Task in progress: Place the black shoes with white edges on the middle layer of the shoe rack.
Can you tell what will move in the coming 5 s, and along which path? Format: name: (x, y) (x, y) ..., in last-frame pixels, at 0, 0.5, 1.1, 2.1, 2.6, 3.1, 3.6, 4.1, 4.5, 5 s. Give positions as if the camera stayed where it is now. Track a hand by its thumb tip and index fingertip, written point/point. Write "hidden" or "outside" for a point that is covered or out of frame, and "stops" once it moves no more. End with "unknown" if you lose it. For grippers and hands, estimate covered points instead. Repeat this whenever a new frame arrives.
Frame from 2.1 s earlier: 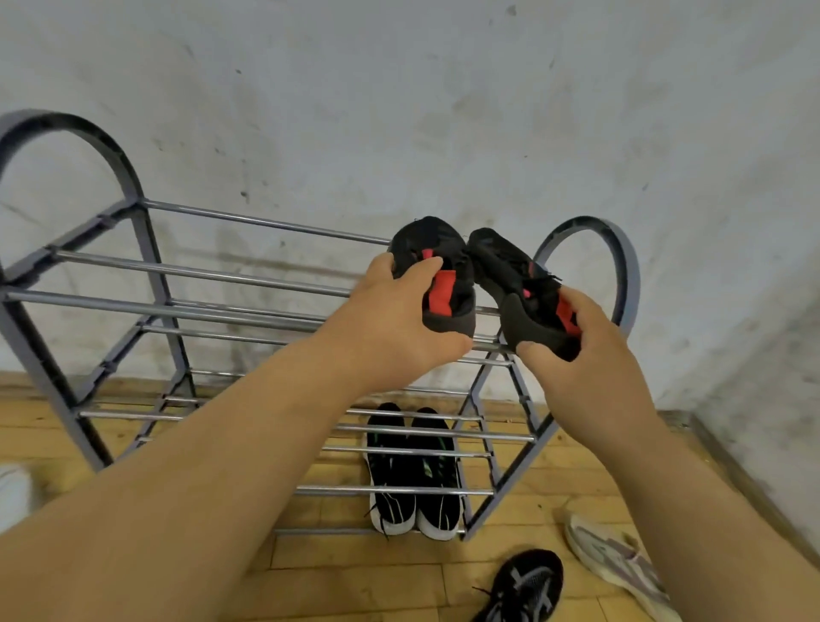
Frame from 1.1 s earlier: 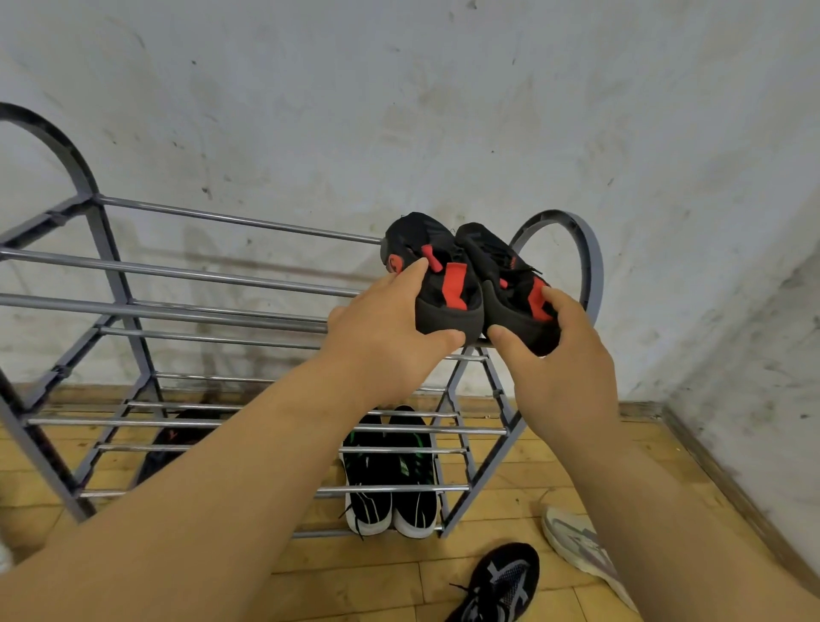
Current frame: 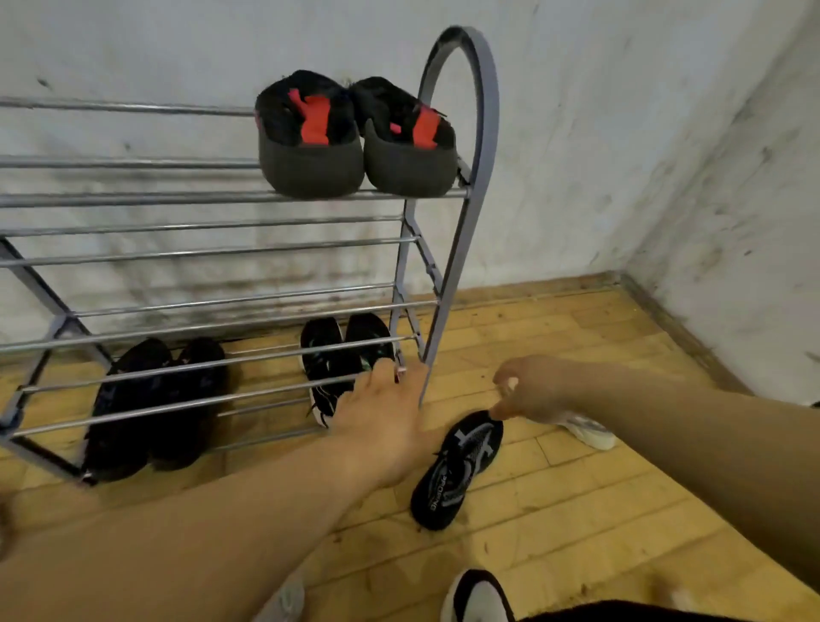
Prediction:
black sneaker with grey-white pattern: (457, 468) (458, 451) (533, 423) outside hidden outside outside outside outside outside
left hand: (448, 425)/(422, 358) (458, 501)/(416, 464) (499, 449)/(495, 390) outside unknown
right hand: (483, 409)/(495, 376) (474, 431)/(489, 400) (582, 414)/(590, 402) outside/(30, 525) unknown

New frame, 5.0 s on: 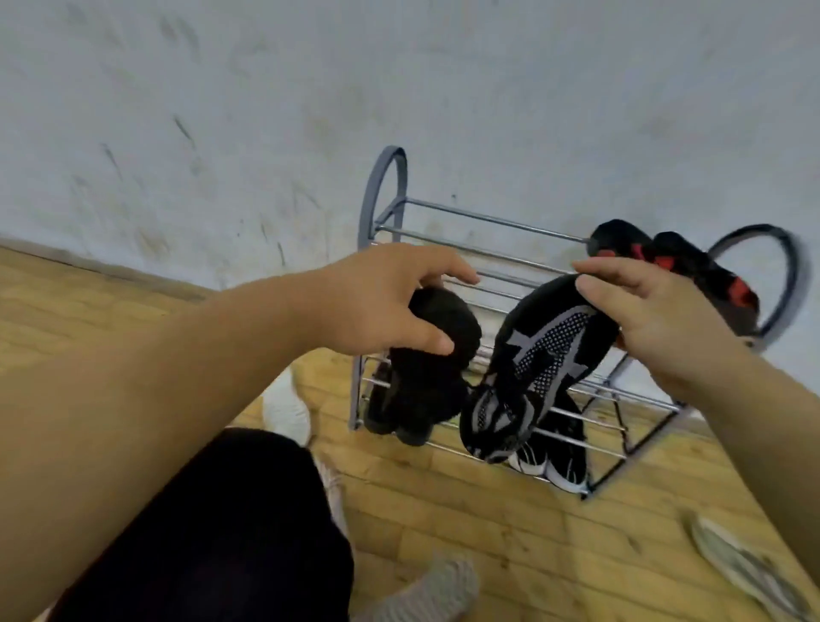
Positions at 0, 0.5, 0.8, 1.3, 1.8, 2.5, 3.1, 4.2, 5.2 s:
black sneaker with grey-white pattern: (536, 365) (602, 390) (583, 344) (506, 267) (504, 268) (455, 372) (525, 379) (560, 367) (576, 339)
black sneaker with grey-white pattern: (429, 363) (533, 462) (551, 441) (536, 397) (531, 389) (597, 429) (618, 394) (623, 377) (646, 361)
left hand: (452, 341)/(482, 275) (553, 441)/(611, 369) (572, 414)/(604, 322) (537, 341)/(522, 248) (543, 350)/(519, 247) (453, 366)/(469, 298) (523, 358)/(531, 313) (595, 404)/(581, 338) (602, 383)/(602, 348)
right hand: (578, 280)/(569, 269) (640, 330)/(629, 299) (628, 296)/(632, 260) (565, 363)/(552, 329) (575, 337)/(539, 335) (620, 458)/(592, 395) (638, 425)/(610, 377) (614, 401)/(618, 357) (641, 394)/(634, 357)

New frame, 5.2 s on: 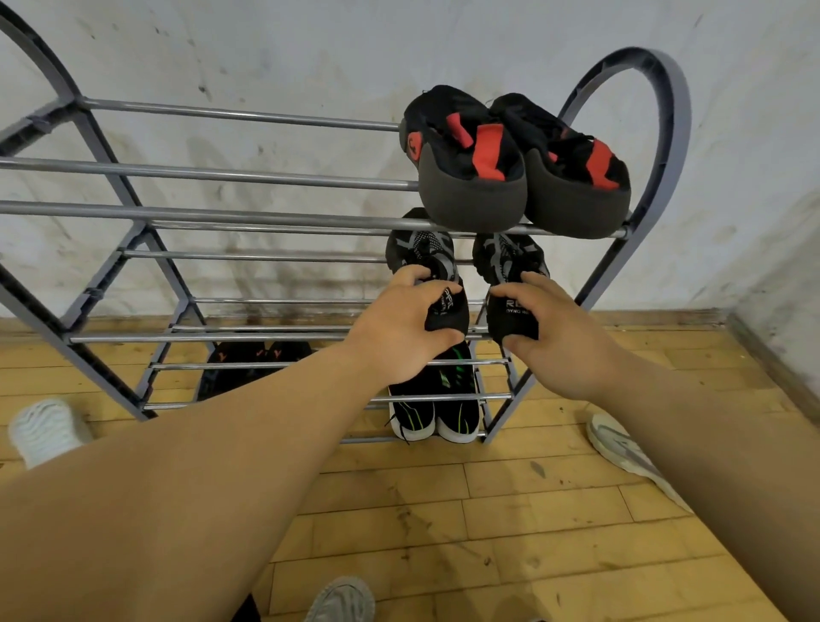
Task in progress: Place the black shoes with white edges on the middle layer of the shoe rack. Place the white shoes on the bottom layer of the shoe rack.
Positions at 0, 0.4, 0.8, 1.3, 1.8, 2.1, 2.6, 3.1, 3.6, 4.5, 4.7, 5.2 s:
black sneaker with grey-white pattern: (512, 282) (506, 284) (500, 284) (503, 279) (497, 276) (495, 260) stops
white sneaker with black lettering: (341, 601) (341, 601) (341, 601) (341, 601) (341, 601) (341, 601) (341, 601) (306, 607) (280, 542) (213, 569) (213, 545) (292, 496)
left hand: (458, 335)/(453, 283) (449, 349)/(438, 273) (446, 341)/(432, 273) (450, 331)/(430, 265) (411, 366)/(404, 281) (227, 546)/(269, 440) outside/(131, 539) outside/(204, 553) (171, 583)/(188, 527) outside/(114, 534) (94, 591)/(109, 501) (123, 499)/(134, 484)
right hand: (507, 337)/(493, 287) (495, 341)/(489, 285) (499, 334)/(484, 291) (501, 327)/(491, 283) (488, 346)/(496, 291) (371, 539)/(360, 467) (292, 607)/(333, 549) (247, 562)/(253, 508) (225, 565)/(213, 489) (135, 573)/(161, 505) (164, 499)/(174, 488) (269, 464)/(285, 450)

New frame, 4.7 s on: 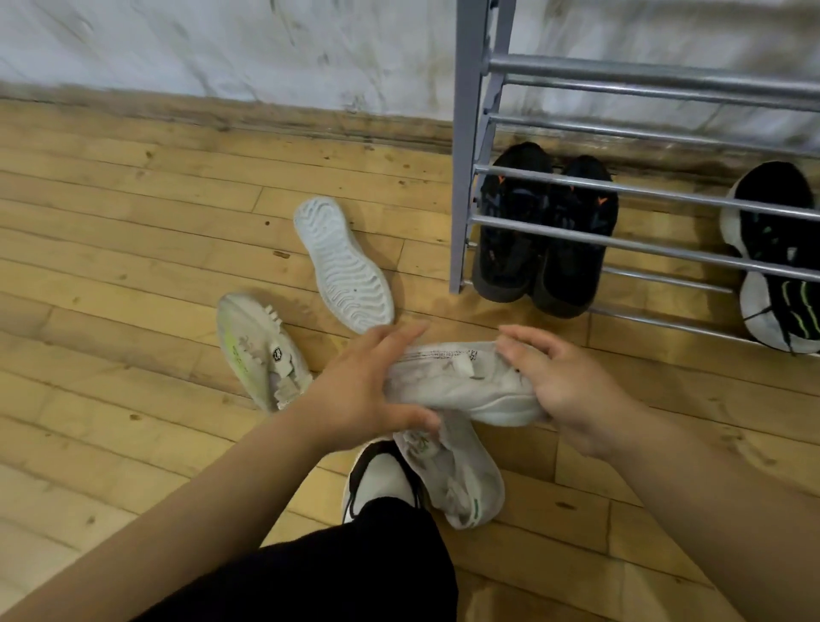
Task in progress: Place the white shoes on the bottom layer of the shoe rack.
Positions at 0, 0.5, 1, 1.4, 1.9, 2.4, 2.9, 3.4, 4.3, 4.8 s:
white sneaker with black lettering: (455, 382) (525, 348) (514, 361) (499, 370) (498, 376) (495, 379) (515, 390) (694, 465) (693, 175) (669, 169)
white sneaker with black lettering: (343, 265) (343, 265) (327, 283) (359, 330) (423, 398) (419, 388) (436, 378) (494, 425) (590, 134) (547, 138)
left hand: (443, 418)/(425, 323) (409, 320)/(401, 306) (311, 316)/(300, 276) (317, 315)/(322, 278) (399, 319)/(344, 275) (433, 411)/(384, 352) (452, 407)/(427, 358) (474, 447)/(484, 356) (630, 171)/(579, 97) (558, 238)/(537, 166)
right hand: (493, 339)/(492, 328) (602, 330)/(605, 317) (557, 365)/(586, 337) (527, 403)/(566, 362) (515, 432)/(548, 368) (506, 436)/(518, 362) (514, 407)/(516, 352) (736, 461)/(677, 400) (675, 198)/(713, 152) (613, 265)/(676, 150)

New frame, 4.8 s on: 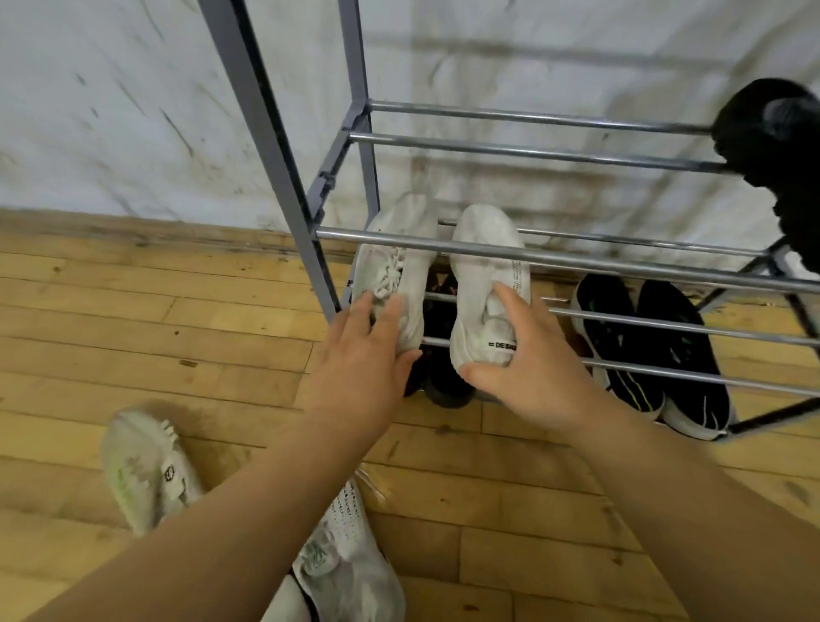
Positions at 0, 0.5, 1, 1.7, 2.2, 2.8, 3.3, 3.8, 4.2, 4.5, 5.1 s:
white sneaker with black lettering: (488, 292) (463, 287) (511, 231) stops
white sneaker with black lettering: (393, 272) (380, 283) (449, 231) stops
white knit sneaker with green tab: (348, 558) (348, 558) (348, 558) (395, 539) hidden hidden hidden hidden hidden hidden hidden
left hand: (417, 346)/(395, 290) (377, 360)/(349, 297) (313, 498)/(291, 445) (321, 609)/(366, 512) unknown
right hand: (458, 368)/(494, 277) (447, 367)/(475, 261) (404, 515)/(408, 489) (460, 540)/(402, 495) unknown

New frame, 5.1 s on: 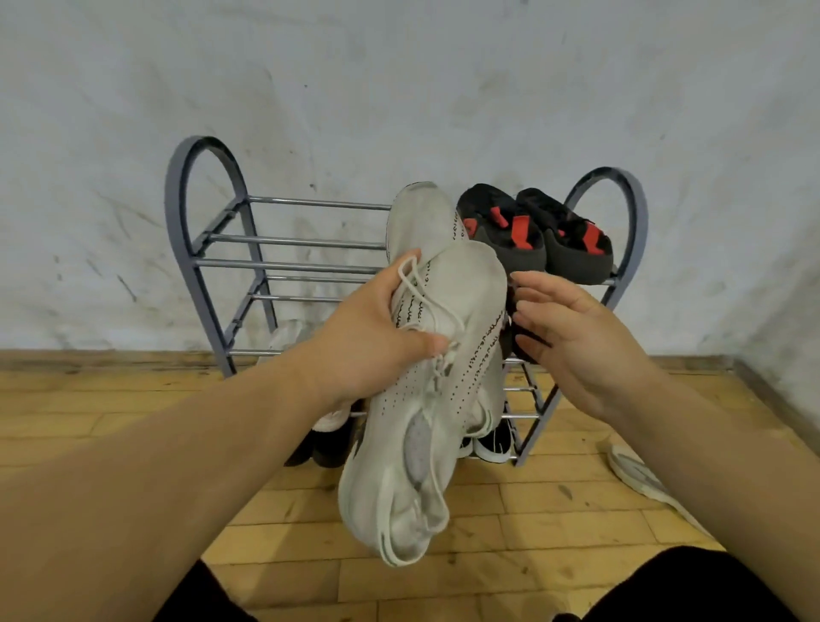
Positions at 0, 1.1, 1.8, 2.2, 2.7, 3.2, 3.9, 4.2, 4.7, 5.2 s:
white knit sneaker with green tab: (427, 224) (521, 473) (460, 421) (462, 399) stops
white knit sneaker with green tab: (423, 400) (304, 479) (362, 439) (356, 432) (379, 433) (445, 424) (441, 408) (414, 396) (359, 501) (399, 396)
left hand: (451, 345)/(424, 252) (350, 430)/(382, 375) (387, 399)/(398, 346) (379, 391)/(381, 335) (399, 389)/(389, 334) (438, 367)/(418, 327) (445, 445)/(426, 355) (426, 461)/(425, 368) (336, 533)/(380, 468) (407, 436)/(395, 380)
right hand: (519, 304)/(509, 274) (540, 440)/(501, 410) (476, 416)/(468, 378) (484, 395)/(479, 366) (437, 415)/(443, 402) (470, 402)/(461, 377) (474, 397)/(461, 361) (451, 383)/(438, 349) (483, 454)/(467, 429) (457, 453)/(472, 387)

